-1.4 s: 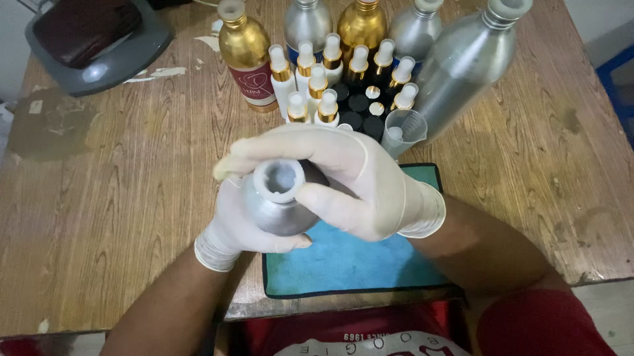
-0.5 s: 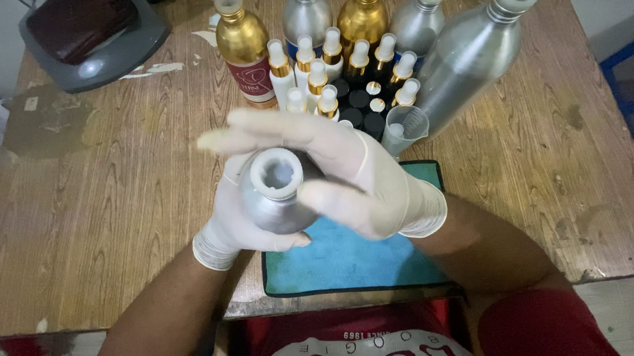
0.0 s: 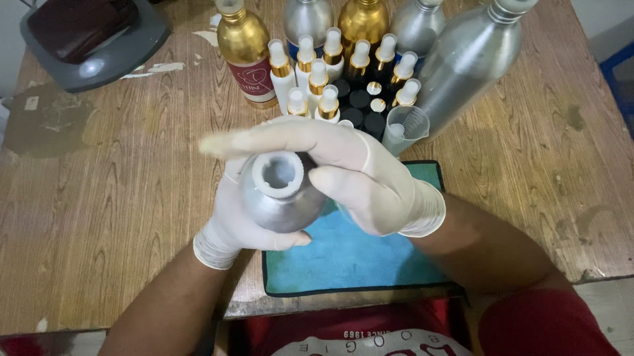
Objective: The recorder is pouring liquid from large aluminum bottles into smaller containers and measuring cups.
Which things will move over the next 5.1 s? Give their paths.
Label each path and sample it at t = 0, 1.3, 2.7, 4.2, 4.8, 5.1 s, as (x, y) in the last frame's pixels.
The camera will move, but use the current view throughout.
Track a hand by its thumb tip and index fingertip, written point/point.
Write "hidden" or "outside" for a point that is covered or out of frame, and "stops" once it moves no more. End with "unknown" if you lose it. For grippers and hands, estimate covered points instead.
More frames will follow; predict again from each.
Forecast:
large aluminum bottle: (281, 200) (282, 201) (277, 199) (235, 97) (242, 102) (242, 102)
large aluminum bottle: (468, 64) (468, 64) (468, 64) (470, 70) (516, 119) (509, 167)
white plastic bottle cap: (277, 173) (280, 173) (273, 166) (199, 26) (207, 36) (207, 36)
white plastic bottle cap: (514, 3) (514, 3) (514, 3) (520, 7) (594, 62) (552, 115)
left hand: (301, 244)/(289, 147) (301, 244)/(284, 136) (302, 239)/(279, 140) (280, 119)/(190, 62) (277, 126)/(171, 9) (462, 161)/(549, 113)
right hand: (308, 186)/(249, 141) (296, 207)/(249, 124) (285, 185)/(243, 147) (437, 104)/(473, 52) (479, 167)/(500, 96) (470, 201)/(494, 116)

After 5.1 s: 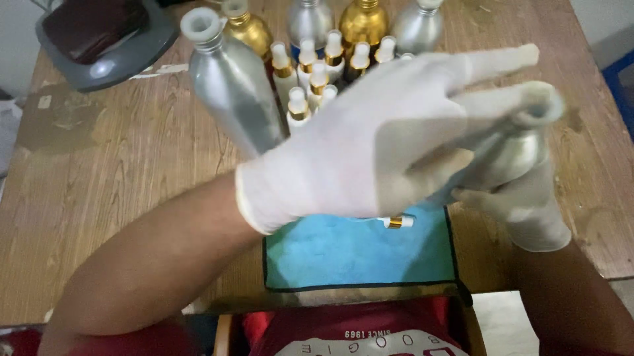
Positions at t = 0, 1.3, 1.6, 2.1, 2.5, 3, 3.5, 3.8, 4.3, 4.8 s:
large aluminum bottle: (500, 158) (506, 168) (506, 166) (509, 164) (499, 177) (497, 175) (495, 173) (485, 174) (467, 176) (459, 175)
white plastic bottle cap: (538, 103) (534, 117) (526, 112) (532, 109) (536, 117) (424, 157) (324, 194) (323, 191) (327, 189) (328, 190)
left hand: (450, 148)/(531, 98) (513, 132)/(589, 100) (519, 131)/(595, 57) (521, 133)/(565, 67) (554, 129)/(539, 88) (553, 161)/(542, 109) (320, 214)/(319, 188) (320, 209)/(318, 185) (327, 208)/(322, 179) (328, 209)/(323, 180)
right hand: (462, 192)/(485, 107) (451, 192)/(471, 107) (450, 204)/(448, 185) (445, 187)/(460, 118) (456, 201)/(462, 156) (447, 200)/(470, 144) (468, 225)/(504, 129) (474, 222)/(480, 139) (465, 218)/(473, 142) (465, 215)/(469, 135)

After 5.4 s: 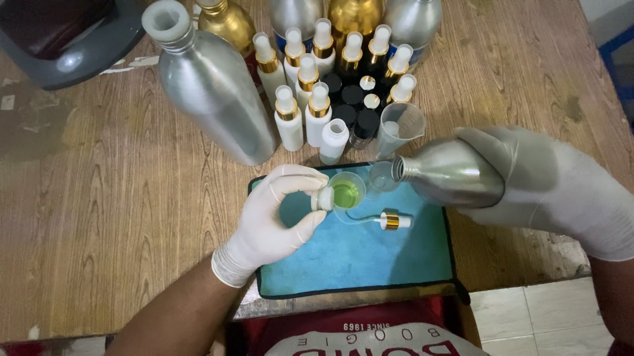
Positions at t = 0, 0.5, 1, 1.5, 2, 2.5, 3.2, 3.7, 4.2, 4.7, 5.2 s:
large aluminum bottle: (455, 173) (453, 173) (453, 173) (453, 172) (457, 173) (466, 173) (507, 201) (514, 190) (517, 188) (480, 203) (510, 172)
white plastic bottle cap: (323, 198) (322, 198) (322, 198) (323, 199) (319, 197) (386, 187) (549, 157) hidden hidden hidden (554, 140)
left hand: (323, 215)/(317, 185) (323, 214)/(317, 184) (323, 215)/(317, 185) (324, 215)/(318, 185) (320, 212)/(314, 182) (385, 218)/(395, 142) (561, 169)/(548, 133) (550, 169)/outside (518, 159)/outside (572, 183)/(580, 71) (593, 184)/outside
right hand: (466, 210)/(461, 132) (464, 206)/(459, 131) (463, 205)/(460, 130) (466, 208)/(459, 130) (445, 208)/(450, 132) (444, 223)/(473, 126) (447, 221)/(464, 155) (441, 211)/(455, 151) (437, 219)/(445, 184) (435, 214)/(434, 180) (439, 212)/(452, 166)

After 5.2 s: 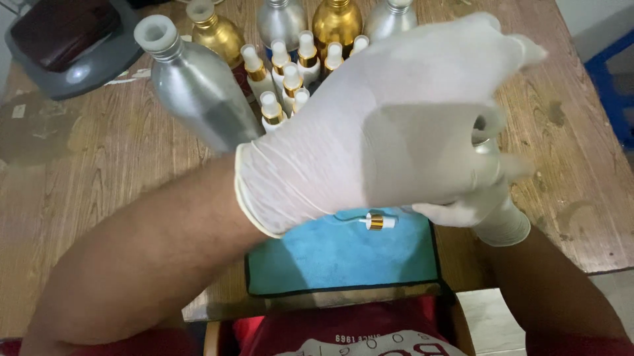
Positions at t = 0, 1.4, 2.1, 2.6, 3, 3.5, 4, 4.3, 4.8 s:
large aluminum bottle: (475, 163) (467, 165) (467, 176) (468, 174) (463, 177) (457, 162) (501, 114) (461, 74) (436, 67)
white plastic bottle cap: (485, 123) (484, 121) (478, 124) (485, 126) (482, 123) (480, 123) (582, 47) (526, 26) (465, 4)
left hand: (520, 160)/(552, 46) (486, 144)/(549, 81) (492, 136)/(515, 69) (477, 145)/(520, 90) (489, 140)/(535, 62) (484, 165)/(531, 45) (333, 220)/(350, 178) (307, 215)/(316, 188) (303, 206)/(305, 177)
right hand: (415, 204)/(421, 159) (413, 204)/(410, 187) (424, 213)/(429, 143) (418, 210)/(431, 130) (419, 211)/(420, 176) (419, 208)/(430, 131) (473, 156)/(519, 71) (428, 105)/(482, 53) (397, 101)/(450, 51)

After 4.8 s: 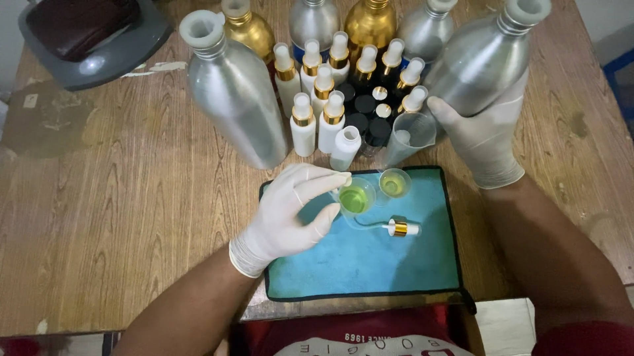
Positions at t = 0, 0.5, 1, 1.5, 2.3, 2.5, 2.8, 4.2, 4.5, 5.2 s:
small clear plastic cup: (394, 184) (394, 184) (394, 184) (394, 184) (396, 182) (396, 181) (392, 186) (384, 193) (396, 191) (397, 186)
left hand: (336, 207)/(342, 178) (337, 208)/(338, 169) (346, 219)/(351, 168) (350, 221)/(355, 169) (352, 223)/(357, 166) (353, 223)/(359, 167) (352, 221)/(358, 166) (358, 221)/(361, 159) (358, 220)/(361, 159) (361, 222)/(361, 154)
right hand: (430, 104)/(489, 55) (482, 103)/(537, 45) (418, 206)/(426, 180) (401, 211)/(402, 167) (393, 206)/(390, 176) (392, 201)/(388, 177) (390, 203)/(384, 180) (393, 203)/(383, 173) (391, 201)/(383, 183) (387, 203)/(381, 184)

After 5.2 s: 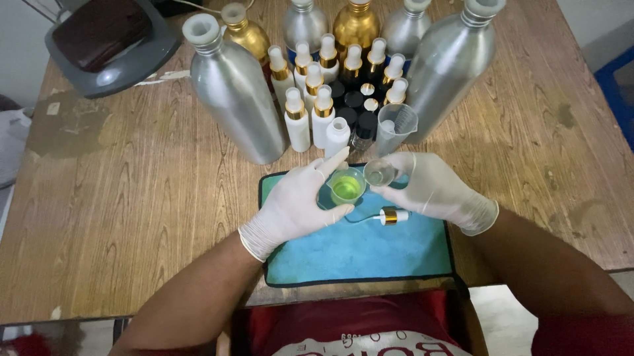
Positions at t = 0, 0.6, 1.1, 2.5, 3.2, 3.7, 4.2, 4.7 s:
large aluminum bottle: (238, 98) (238, 98) (238, 98) (231, 98) (245, 131) (280, 141) (293, 153) (292, 153)
white plastic bottle cap: (201, 29) (201, 29) (201, 29) (197, 34) (218, 71) (268, 89) (290, 114) (287, 112)
left hand: (348, 211)/(346, 145) (348, 207)/(342, 143) (351, 214)/(342, 142) (269, 138)/(216, 86) (273, 176)/(232, 115) (297, 187)/(268, 109) (298, 208)/(273, 123) (267, 144)/(266, 89)
right hand: (374, 192)/(368, 175) (376, 197)/(373, 166) (373, 201)/(375, 170) (383, 197)/(378, 154) (391, 183)/(381, 138) (366, 177)/(362, 142) (322, 180)/(310, 75) (306, 192)/(286, 99)

